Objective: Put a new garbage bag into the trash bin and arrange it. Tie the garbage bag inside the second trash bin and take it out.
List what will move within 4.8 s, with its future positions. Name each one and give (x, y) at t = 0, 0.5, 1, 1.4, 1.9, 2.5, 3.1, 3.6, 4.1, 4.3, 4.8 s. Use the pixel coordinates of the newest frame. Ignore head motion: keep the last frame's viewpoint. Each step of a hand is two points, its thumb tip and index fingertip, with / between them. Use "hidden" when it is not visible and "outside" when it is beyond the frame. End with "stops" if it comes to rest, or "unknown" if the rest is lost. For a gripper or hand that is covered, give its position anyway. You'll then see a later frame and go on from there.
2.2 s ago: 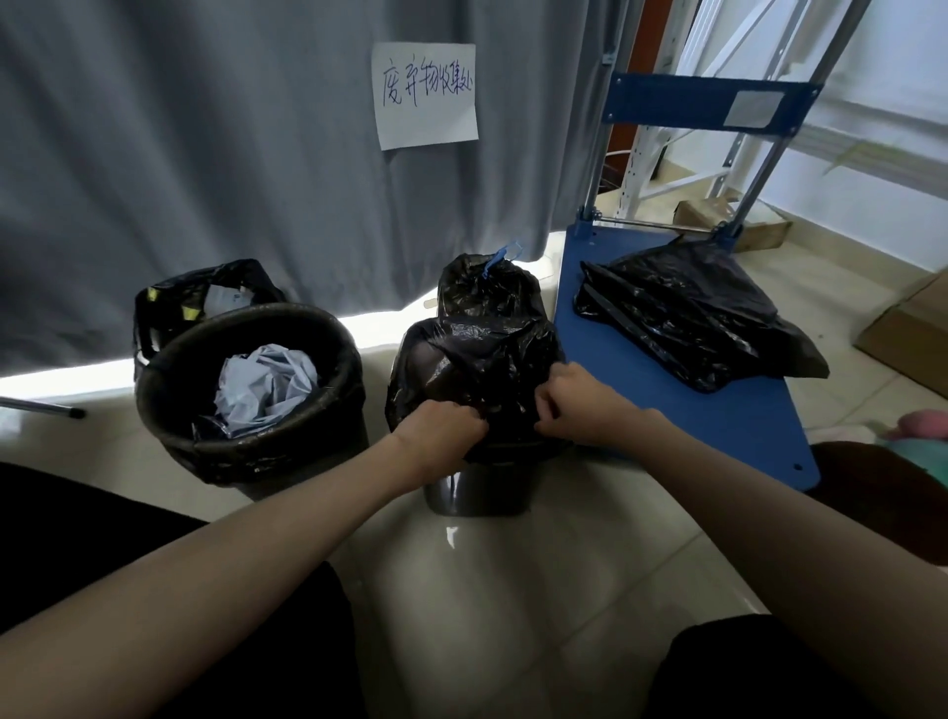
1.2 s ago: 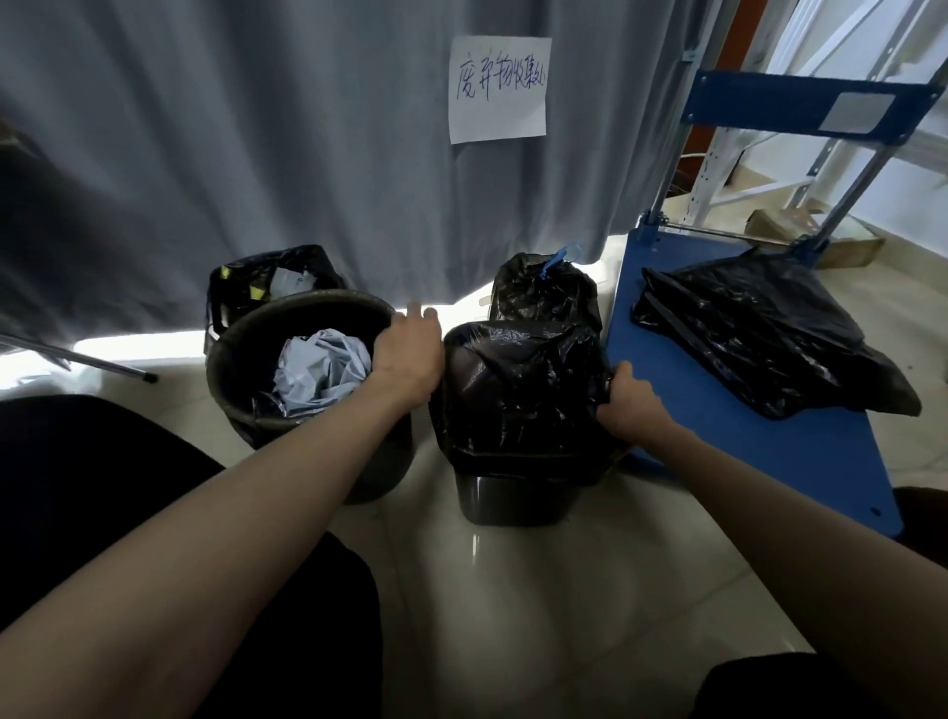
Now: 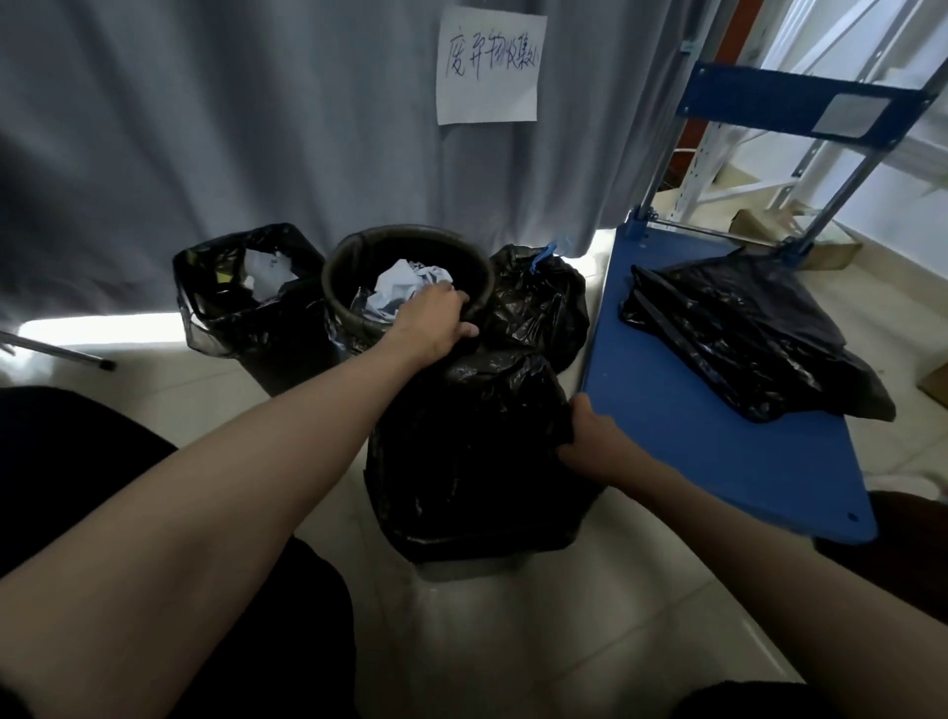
rectangular trash bin with black liner: (477, 463) (319, 461) (237, 434) (174, 441) (155, 423) (164, 404) stops
round gray trash bin: (406, 297) (405, 317) (405, 317) (405, 317) (401, 329) (411, 319) (429, 365) (476, 418) (482, 423) stops
black garbage bag with blue drawstring, holding crumpled paper: (406, 288) (407, 293) (407, 293) (407, 293) (406, 293) (411, 288) (430, 337) (479, 394) (485, 399) stops
left hand: (475, 328)/(464, 303) (397, 370)/(392, 358) (320, 480)/(296, 471) (274, 443)/(264, 427) (308, 368)/(282, 362) (384, 327)/(354, 320) (372, 341)/(342, 321) (379, 373)/(385, 360) (378, 383)/(395, 400) (380, 402)/(397, 413) (384, 415)/(382, 405)
right hand: (555, 444)/(566, 423) (397, 431)/(417, 405) (333, 412)/(355, 389) (310, 415)/(302, 394) (404, 333)/(399, 344) (447, 321)/(484, 306) (487, 346)/(516, 328) (564, 376)/(568, 359) (591, 411)/(582, 411) (582, 432)/(576, 429) (586, 440)/(584, 436)

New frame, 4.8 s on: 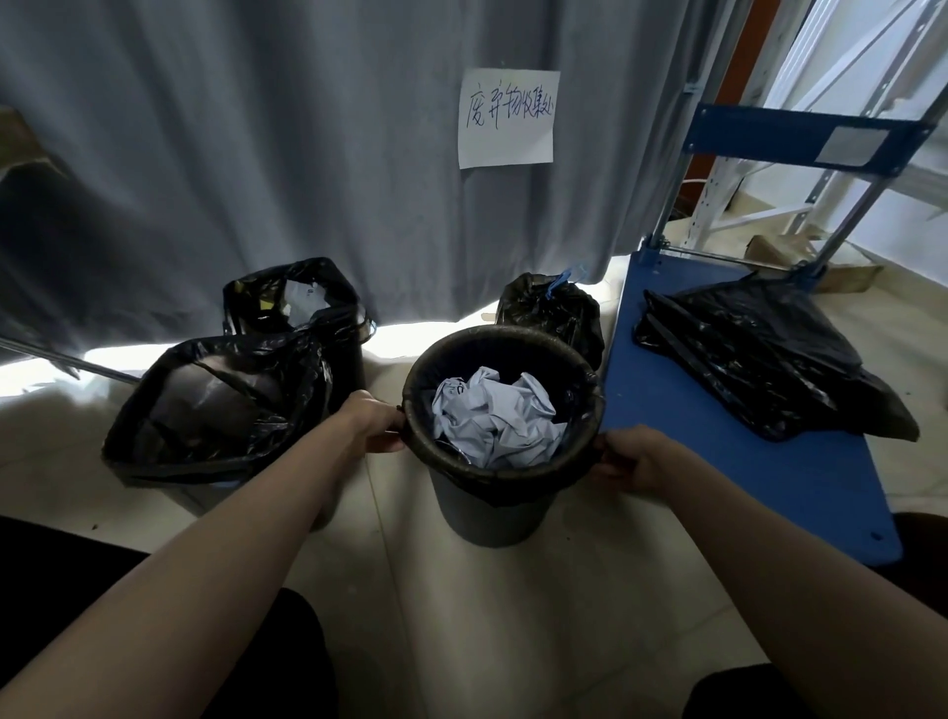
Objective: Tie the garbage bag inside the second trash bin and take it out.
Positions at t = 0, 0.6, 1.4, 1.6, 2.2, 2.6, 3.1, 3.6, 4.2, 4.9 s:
black garbage bag with blue drawstring, holding crumpled paper: (502, 415) (500, 406) (496, 403) (497, 400) (486, 400) (506, 398) (505, 405) (499, 403) (508, 390) (517, 396)
left hand: (409, 429)/(407, 420) (410, 422)/(411, 409) (394, 367)/(383, 351) (391, 364)/(384, 355) (397, 352)/(390, 350) (415, 310)/(407, 319) (466, 331)/(448, 324) (432, 335)/(427, 328) (485, 304)/(473, 277) (508, 285)/(505, 283)
right hand: (599, 454)/(597, 449) (596, 439)/(595, 434) (594, 378)/(597, 383) (588, 362)/(602, 368) (554, 328)/(547, 317) (637, 387)/(647, 362) (576, 332)/(586, 342) (598, 332)/(614, 329) (594, 282)/(598, 285) (515, 314)/(528, 307)

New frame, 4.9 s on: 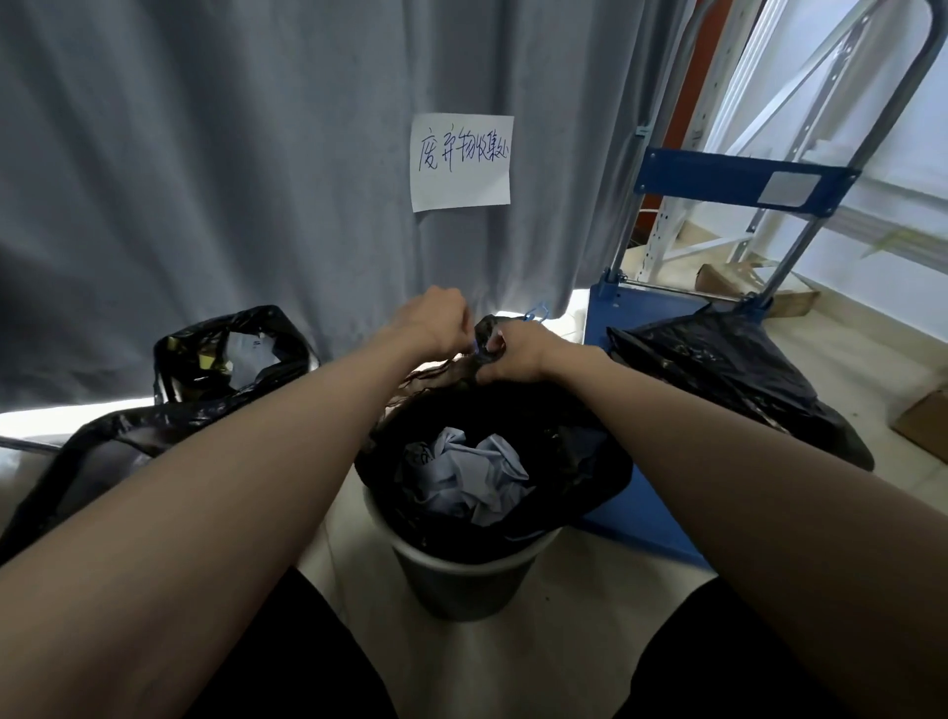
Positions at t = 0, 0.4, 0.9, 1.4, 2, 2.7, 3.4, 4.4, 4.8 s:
black garbage bag with blue drawstring, holding crumpled paper: (486, 463) (486, 461) (482, 458) (482, 457) (493, 455) (487, 449) (479, 456) (456, 480) (468, 478)
left hand: (471, 344)/(468, 342) (459, 305)/(465, 308) (426, 243)/(427, 248) (475, 274)/(460, 270) (466, 400)/(452, 389) (482, 350)/(467, 344) (467, 344)/(446, 341) (418, 449)/(420, 445) (464, 491)/(468, 471)
right hand: (480, 376)/(493, 366) (485, 360)/(491, 355) (483, 403)/(496, 383) (452, 347)/(467, 354) (479, 336)/(485, 339) (475, 313)/(476, 313) (491, 396)/(493, 388) (492, 560)/(492, 543) (486, 463)/(493, 465)

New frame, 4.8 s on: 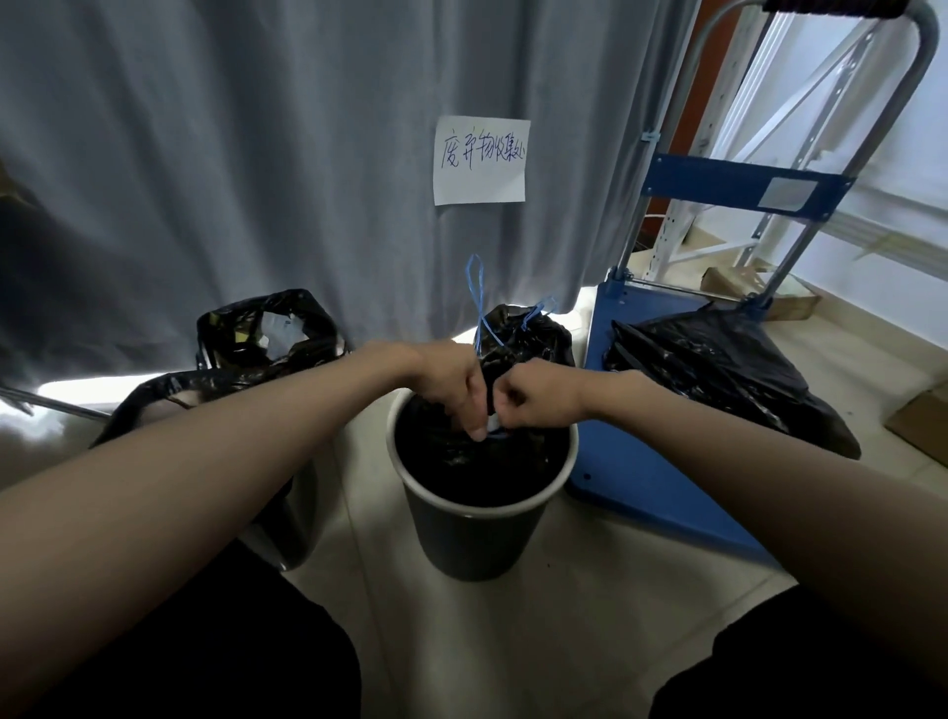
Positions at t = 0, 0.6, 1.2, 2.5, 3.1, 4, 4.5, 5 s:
black garbage bag with blue drawstring, holding crumpled paper: (483, 430) (490, 434) (483, 432) (503, 435) (495, 430) (485, 429) (491, 429) (495, 440)
left hand: (479, 440)/(482, 426) (522, 484)/(493, 456) (490, 387)/(494, 385) (495, 410)/(483, 396) (504, 387)/(498, 371) (502, 312)/(492, 307) (520, 333)/(491, 352) (527, 374)/(506, 384)
right hand: (499, 418)/(505, 419) (538, 425)/(519, 432) (500, 422)/(518, 412) (517, 337)/(513, 346) (506, 295)/(499, 306) (466, 371)/(460, 360) (498, 371)/(481, 391) (502, 399)/(487, 414)

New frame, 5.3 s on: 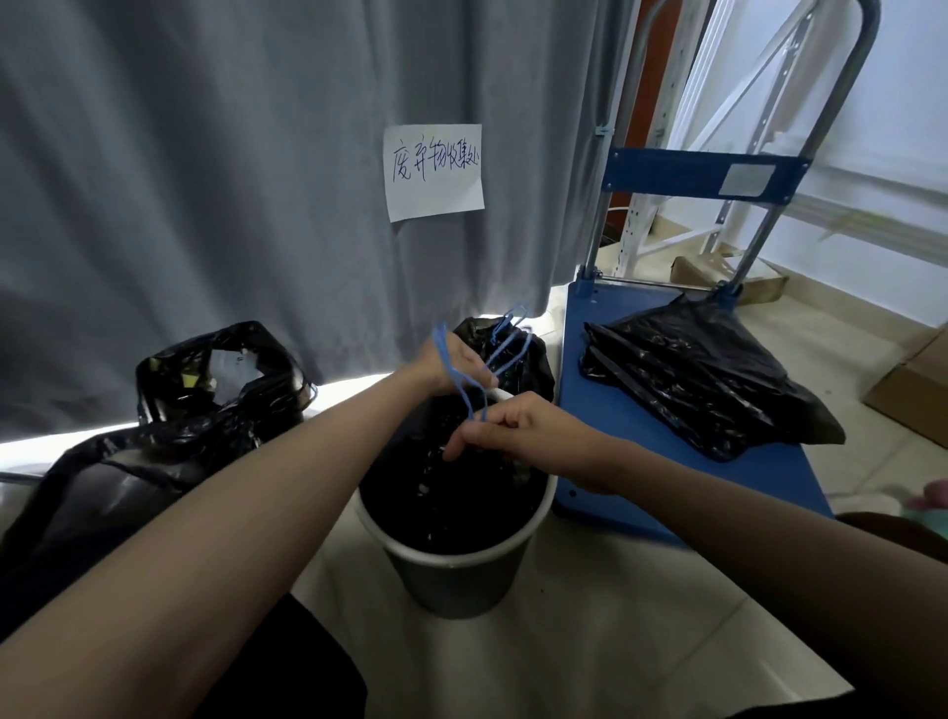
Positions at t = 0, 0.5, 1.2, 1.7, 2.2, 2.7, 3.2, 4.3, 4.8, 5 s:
left hand: (491, 387)/(483, 381) (432, 347)/(421, 345) (464, 354)/(453, 346) (424, 359)/(398, 360) (459, 397)/(465, 367) (474, 397)/(480, 378) (466, 384)/(481, 374) (431, 377)/(433, 392) (450, 386)/(447, 375) (441, 397)/(433, 388)
right hand: (463, 427)/(449, 448) (483, 342)/(461, 371) (437, 371)/(438, 416) (470, 360)/(452, 383) (460, 376)/(458, 380) (478, 371)/(483, 384) (479, 370)/(471, 382) (429, 393)/(436, 395) (463, 347)/(463, 383) (469, 344)/(491, 375)

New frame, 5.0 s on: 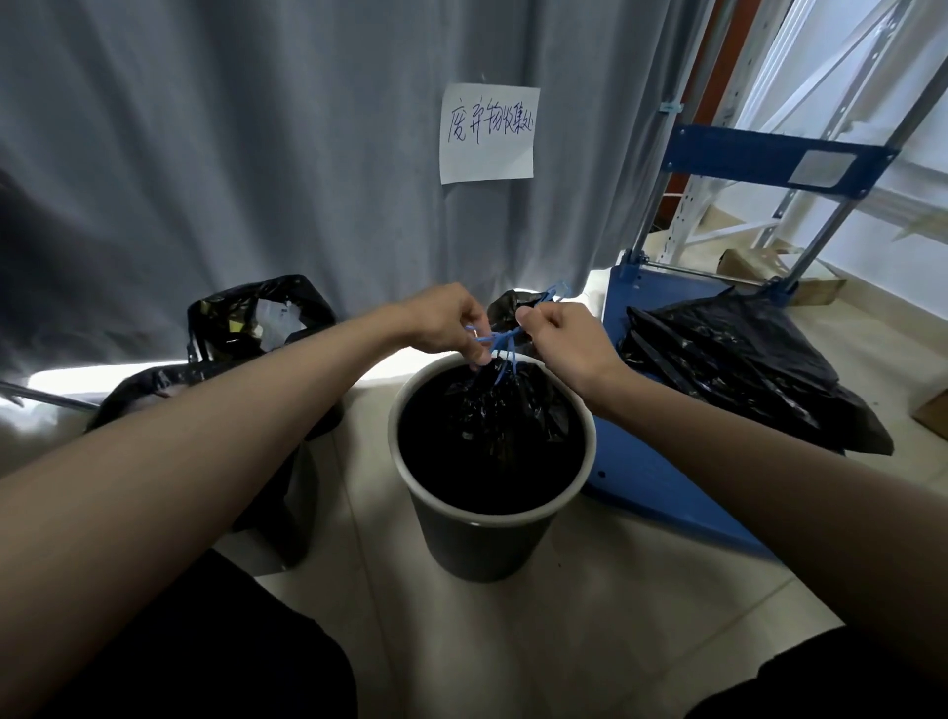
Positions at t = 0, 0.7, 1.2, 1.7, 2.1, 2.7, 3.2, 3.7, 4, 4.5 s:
black garbage bag with blue drawstring, holding crumpled paper: (504, 424) (484, 434) (475, 432) (472, 432) (475, 434) (495, 433) (492, 428) (500, 430) stops
left hand: (489, 360)/(481, 351) (448, 349)/(446, 340) (457, 377)/(479, 360) (459, 380)/(466, 376) (451, 362)/(455, 358) (464, 336)/(469, 337) (477, 341)/(480, 314) (460, 368)/(469, 356) (486, 363)/(482, 356) (506, 358)/(513, 353)
right hand: (524, 308)/(546, 341) (520, 425)/(537, 444) (517, 425)/(510, 412) (520, 440)/(469, 431) (498, 429)/(467, 435) (496, 351)/(492, 346) (479, 362)/(474, 359) (494, 340)/(492, 345) (495, 341)/(492, 346) (518, 341)/(510, 347)

